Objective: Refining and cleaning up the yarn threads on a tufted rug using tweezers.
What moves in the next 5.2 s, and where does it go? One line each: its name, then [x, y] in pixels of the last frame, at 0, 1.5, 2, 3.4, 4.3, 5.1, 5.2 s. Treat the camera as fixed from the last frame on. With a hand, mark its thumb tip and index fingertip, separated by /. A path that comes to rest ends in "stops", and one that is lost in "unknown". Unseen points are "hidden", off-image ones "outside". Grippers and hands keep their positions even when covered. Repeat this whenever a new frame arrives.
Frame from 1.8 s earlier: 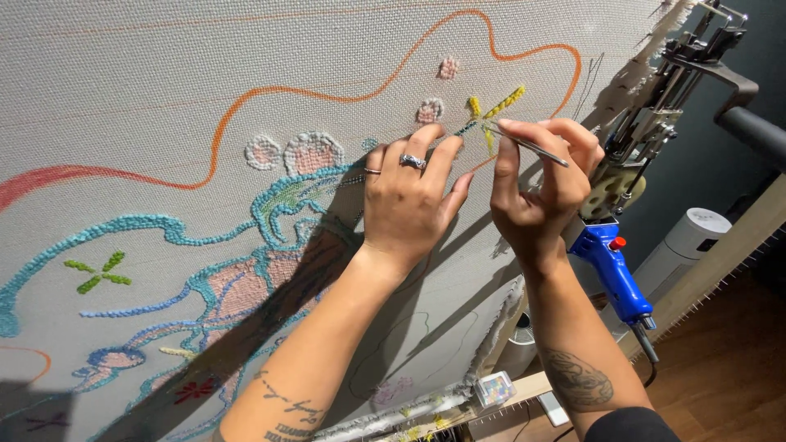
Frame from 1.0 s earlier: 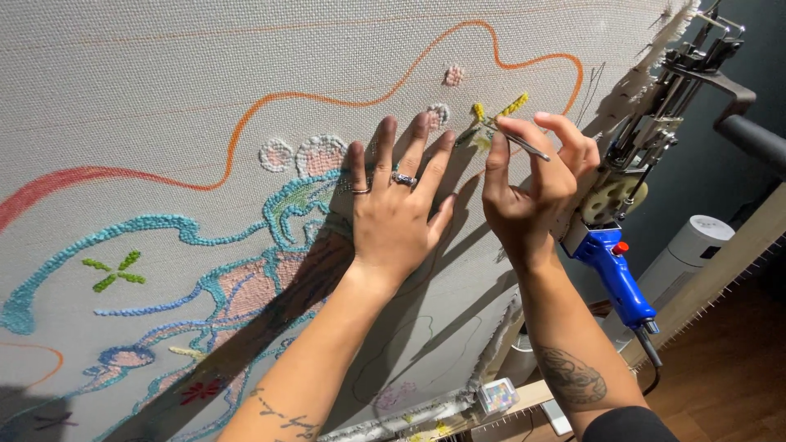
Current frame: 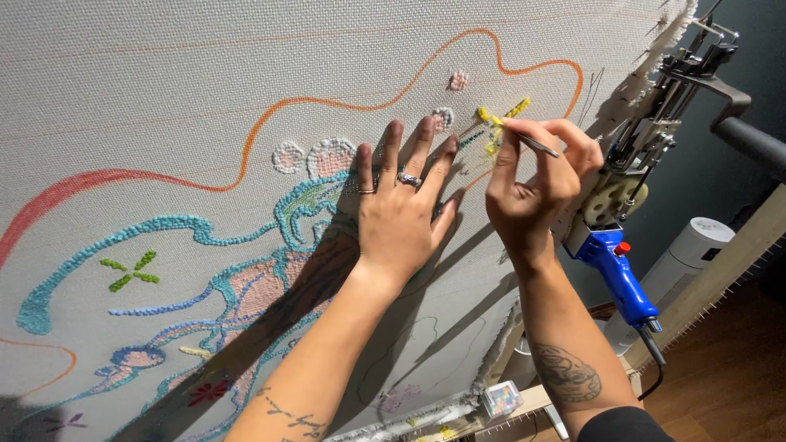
metal tweezers: [532, 142] [520, 138] [529, 158] [548, 149] [514, 131] [518, 147] [523, 150]
right hand: [504, 125]/[506, 121] [496, 130]/[497, 121] [498, 142]/[498, 137] [519, 128]/[519, 121] [491, 120]/[493, 110] [502, 131]/[497, 126] [509, 135]/[504, 129]

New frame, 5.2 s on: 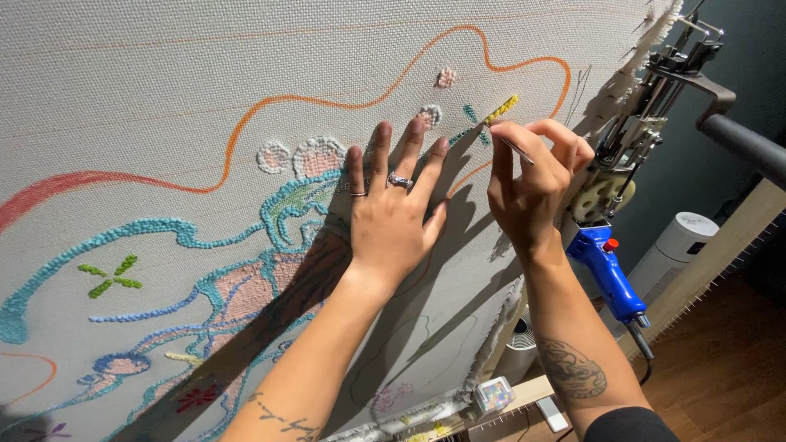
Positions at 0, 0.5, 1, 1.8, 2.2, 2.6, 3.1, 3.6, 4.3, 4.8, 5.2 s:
metal tweezers: [512, 146] [508, 142] [514, 141] [522, 143] [543, 160] [521, 137] [531, 140] [554, 144] [554, 144] [557, 147] [535, 131]
left hand: [446, 202]/[447, 140] [446, 206]/[450, 152] [450, 204]/[452, 159] stops
right hand: [498, 132]/[493, 126] [494, 126]/[489, 123] [498, 125]/[491, 119] [506, 124]/[500, 122] [520, 139]/[517, 138] [509, 116]/[501, 116] [513, 121]/[508, 118] [534, 121]/[530, 123] [532, 121]/[528, 124] [529, 124]/[524, 128] [519, 113]/[511, 111]

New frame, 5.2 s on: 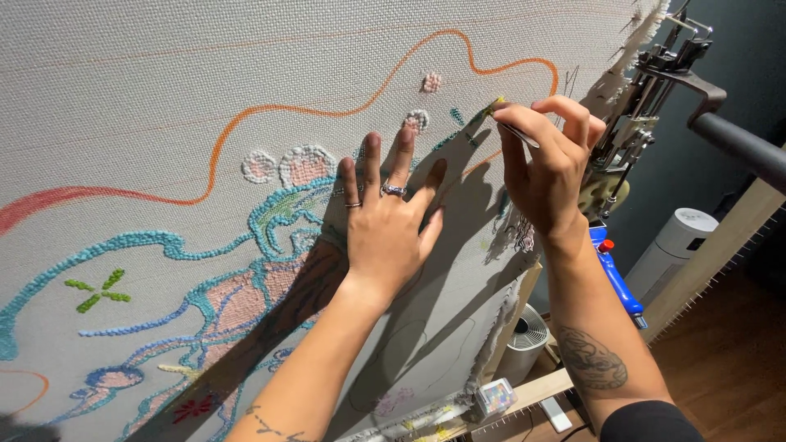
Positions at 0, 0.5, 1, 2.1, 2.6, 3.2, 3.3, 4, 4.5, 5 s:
metal tweezers: [517, 133] [521, 134] [542, 135] [537, 123] [549, 128] [548, 126] [545, 124] [543, 123] [540, 119] [536, 122]
right hand: [501, 115]/[493, 113] [502, 119]/[498, 116] [522, 122]/[516, 116] [515, 118]/[514, 108] [527, 123]/[529, 113] [525, 121]/[527, 109] [523, 118]/[523, 106] [518, 114]/[518, 105] stops

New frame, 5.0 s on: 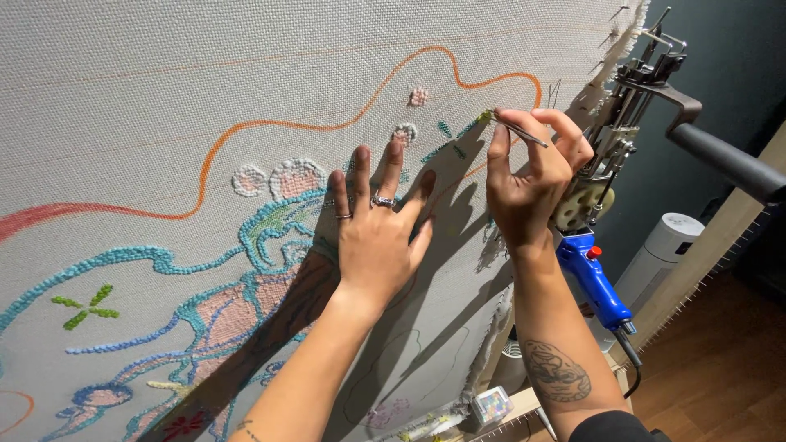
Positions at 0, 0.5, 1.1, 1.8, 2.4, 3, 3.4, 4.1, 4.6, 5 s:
metal tweezers: [519, 133] [520, 133] [517, 135] [525, 141] [543, 157] [453, 137] [462, 121] [466, 107] [461, 106] [456, 114]
left hand: [431, 222]/[433, 176] [431, 221]/[433, 174] [432, 220]/[434, 174] [432, 220]/[434, 175] [436, 220]/[436, 177] [433, 214]/[428, 175] [411, 159]/[402, 90] [414, 166]/[399, 88] [418, 174]/[407, 107] [415, 182]/[409, 114]
right hand: [496, 123]/[499, 112] [496, 127]/[496, 115] [494, 125]/[492, 118] [500, 128]/[497, 122] [515, 139]/[514, 131] [435, 130]/[436, 116] [435, 118]/[442, 107] [437, 102]/[443, 93] [433, 94]/[439, 84] [431, 102]/[440, 89]

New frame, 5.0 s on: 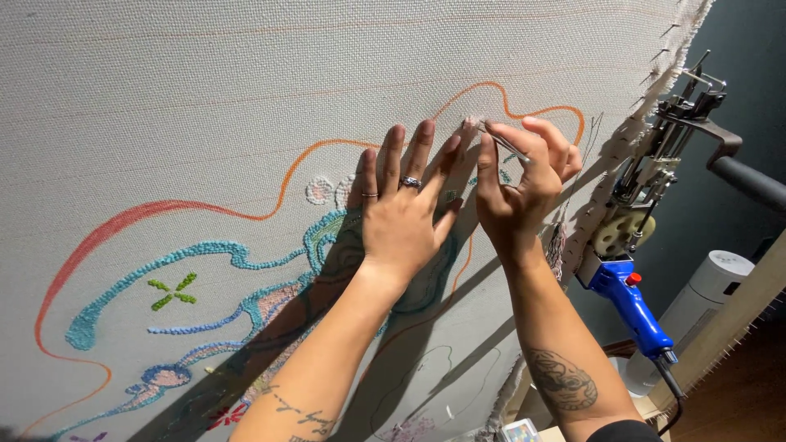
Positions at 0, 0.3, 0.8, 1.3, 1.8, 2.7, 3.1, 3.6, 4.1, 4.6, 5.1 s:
metal tweezers: [506, 145] [504, 145] [496, 148] [523, 166] [503, 153] [486, 153] [506, 169] [501, 154] [505, 169] [539, 164] [545, 146]
left hand: [460, 205]/[460, 142] [461, 199]/[460, 139] [461, 198]/[458, 140] [460, 201]/[459, 141] [461, 200]/[460, 141] [462, 199]/[459, 140] [460, 200]/[461, 139] [461, 202]/[461, 143] [464, 199]/[464, 144] [492, 195]/[472, 186] [512, 200]/[466, 198]
right hand: [484, 133]/[493, 122] [484, 131]/[488, 124] [477, 134]/[483, 127] [498, 148]/[508, 140] [482, 136]/[486, 130] [476, 141]/[481, 136] [484, 148]/[491, 141] [482, 139]/[485, 133] [480, 158]/[484, 149] [513, 168]/[516, 161] [519, 139]/[522, 135]

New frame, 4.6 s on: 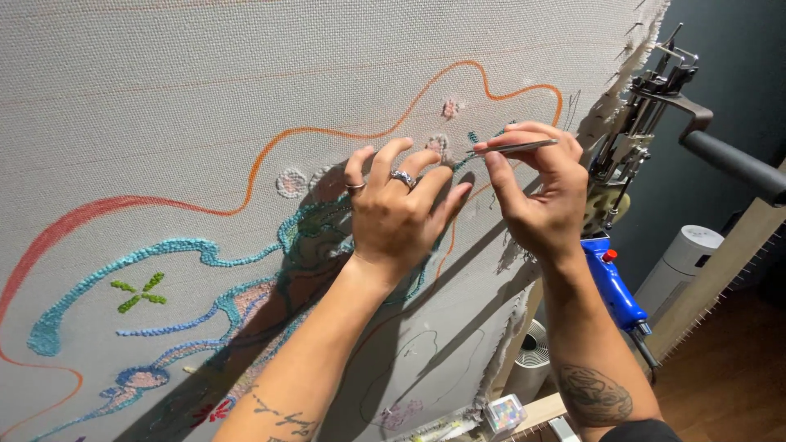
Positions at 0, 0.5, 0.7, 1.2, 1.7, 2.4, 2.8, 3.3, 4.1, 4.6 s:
metal tweezers: [516, 147] [521, 129] [488, 126] [486, 126] [487, 132] [471, 125] [496, 126] [517, 128] [476, 116] [499, 114]
left hand: [470, 181]/[449, 174] [490, 186]/[443, 186] [453, 130]/[435, 117] [431, 116]/[421, 93] [435, 119]/[424, 95] [429, 125]/[425, 97] [430, 125]/[432, 115] [435, 133]/[418, 140] [427, 134]/[418, 134] [430, 135]/[424, 134]
right hand: [489, 152]/[492, 146] [494, 122]/[497, 118] [466, 118]/[470, 108] [463, 125]/[467, 112] [464, 127]/[466, 113] [449, 126]/[458, 107] [469, 112]/[475, 103] [489, 112]/[495, 109] [453, 106]/[459, 97] [474, 101]/[480, 94]

